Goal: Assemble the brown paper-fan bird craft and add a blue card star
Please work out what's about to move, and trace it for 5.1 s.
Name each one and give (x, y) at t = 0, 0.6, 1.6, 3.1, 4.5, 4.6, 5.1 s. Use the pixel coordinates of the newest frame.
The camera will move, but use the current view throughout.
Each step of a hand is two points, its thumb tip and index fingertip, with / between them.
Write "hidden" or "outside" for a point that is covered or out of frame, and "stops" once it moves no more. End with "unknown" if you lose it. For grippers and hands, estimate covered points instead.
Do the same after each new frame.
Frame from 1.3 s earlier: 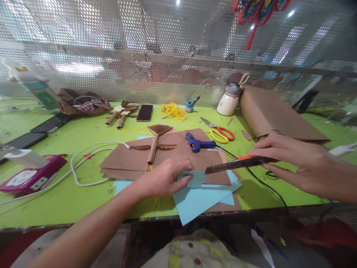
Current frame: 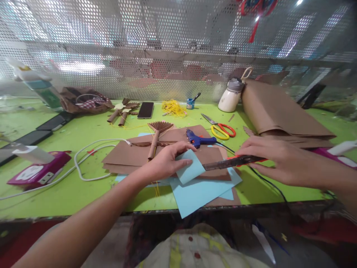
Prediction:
small light blue paper square: (190, 167) (197, 168) (197, 170) (197, 170) (186, 145) (186, 141) (192, 140)
orange utility knife: (239, 161) (228, 166) (221, 169) (216, 176) (247, 150) (234, 148) (220, 140)
left hand: (192, 163)/(196, 153) (198, 162)/(205, 157) (199, 164)/(200, 161) (199, 164)/(200, 162) (185, 137)/(181, 136) (184, 135)/(180, 135) (188, 143)/(181, 132)
right hand: (251, 165)/(235, 159) (232, 170)/(224, 163) (225, 172)/(216, 167) (222, 180)/(214, 171) (234, 154)/(230, 150) (218, 152)/(218, 147) (203, 145)/(207, 147)

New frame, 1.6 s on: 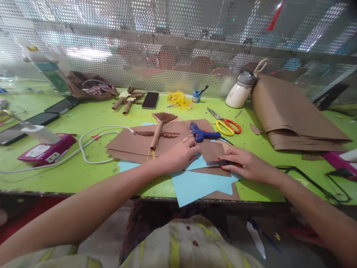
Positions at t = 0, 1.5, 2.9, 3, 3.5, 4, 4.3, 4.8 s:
small light blue paper square: (197, 163) (197, 163) (188, 136) (188, 132) (194, 132) (197, 158) (193, 151) (191, 145)
orange utility knife: (222, 163) (217, 169) (251, 146) (237, 142) (223, 133) (208, 141) (226, 138) (248, 155)
left hand: (200, 157)/(201, 155) (200, 157)/(201, 155) (188, 128)/(184, 127) (187, 126)/(183, 125) (191, 134)/(185, 123) (199, 154)/(200, 153) (191, 147)/(187, 147) (188, 142)/(185, 140)
right hand: (226, 167)/(216, 161) (222, 174)/(214, 165) (238, 149)/(234, 145) (221, 145)/(221, 141) (205, 137)/(210, 140) (209, 154)/(218, 153) (223, 149)/(218, 137) (255, 163)/(244, 146)

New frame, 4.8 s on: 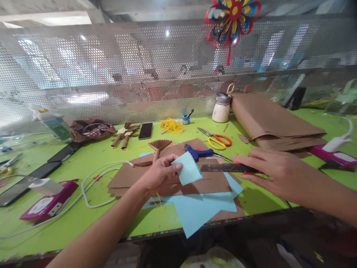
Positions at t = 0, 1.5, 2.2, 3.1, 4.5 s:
small light blue paper square: (187, 168) (198, 182) (198, 182) (198, 184) (186, 168)
orange utility knife: (237, 168) (217, 181) (217, 184) (212, 194) (238, 150)
left hand: (184, 166)/(182, 165) (191, 179)/(196, 168) (192, 179)/(195, 177) (191, 180)/(196, 177) (185, 165)/(180, 169)
right hand: (245, 175)/(232, 161) (222, 185)/(212, 178) (226, 188)/(215, 179) (220, 198)/(209, 188) (191, 167)/(198, 169)

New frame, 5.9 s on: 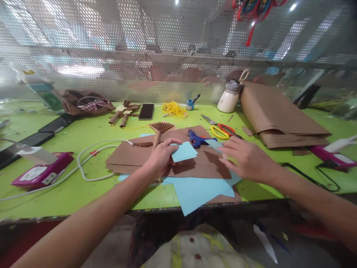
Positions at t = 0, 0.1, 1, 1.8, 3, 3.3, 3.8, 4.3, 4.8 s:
small light blue paper square: (215, 145) (215, 153) (215, 153) (212, 162) (187, 151) (189, 154) (189, 149) stops
small stack of light blue paper squares: (184, 153) (186, 155) (202, 179) (203, 181) hidden hidden hidden hidden hidden
left hand: (181, 147)/(183, 144) (184, 148)/(185, 147) (207, 177)/(198, 167) (199, 192)/(200, 186) (186, 149)/(193, 151) (188, 151)/(195, 156) (185, 143)/(195, 153) (194, 152)/(191, 156) (192, 152)/(189, 157)
right hand: (222, 160)/(218, 153) (225, 178)/(221, 163) (224, 163)/(226, 169) (221, 176)/(222, 179) (199, 142)/(193, 135) (198, 157)/(192, 155) (194, 152)/(195, 155) (192, 151)/(196, 153) (192, 150)/(197, 156)

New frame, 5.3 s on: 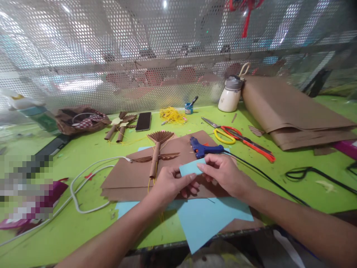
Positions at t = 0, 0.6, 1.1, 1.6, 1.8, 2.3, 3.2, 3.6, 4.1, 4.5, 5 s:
small light blue paper square: (192, 168) (192, 165) (192, 165) (189, 162) (191, 163) (194, 163) (192, 172) (196, 178) (192, 170) stops
left hand: (200, 174)/(198, 179) (199, 172)/(197, 180) (199, 171)/(197, 180) (194, 167)/(188, 173) (195, 167)/(190, 174) (195, 172)/(194, 178) (186, 170)/(184, 175) (192, 172)/(189, 176) (194, 176)/(192, 171) (190, 170)/(188, 161) (192, 172)/(193, 170)
right hand: (198, 166)/(207, 176) (196, 171)/(201, 176) (195, 170)/(199, 176) (198, 166)/(202, 172) (197, 169)/(200, 174) (195, 169)/(202, 174) (205, 175)/(194, 160) (205, 184)/(193, 181) (204, 181)/(195, 180) (204, 180)/(192, 180) (205, 179)/(192, 179)

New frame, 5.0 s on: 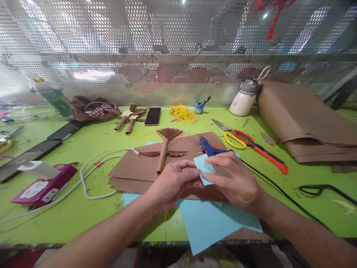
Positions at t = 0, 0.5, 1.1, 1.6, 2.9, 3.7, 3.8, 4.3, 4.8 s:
left hand: (204, 172)/(204, 170) (205, 172)/(205, 172) (208, 172)/(202, 176) (212, 175)/(209, 175) (213, 176)/(207, 178) (213, 176)/(207, 182) (213, 175)/(206, 181) (208, 172)/(207, 181) (209, 173)/(206, 182)
right hand: (215, 181)/(202, 179) (216, 181)/(204, 177) (211, 172)/(208, 174) (210, 168)/(209, 176) (208, 170)/(210, 172) (208, 169)/(213, 177) (208, 169)/(213, 177) (208, 167)/(213, 176) (207, 170)/(207, 176)

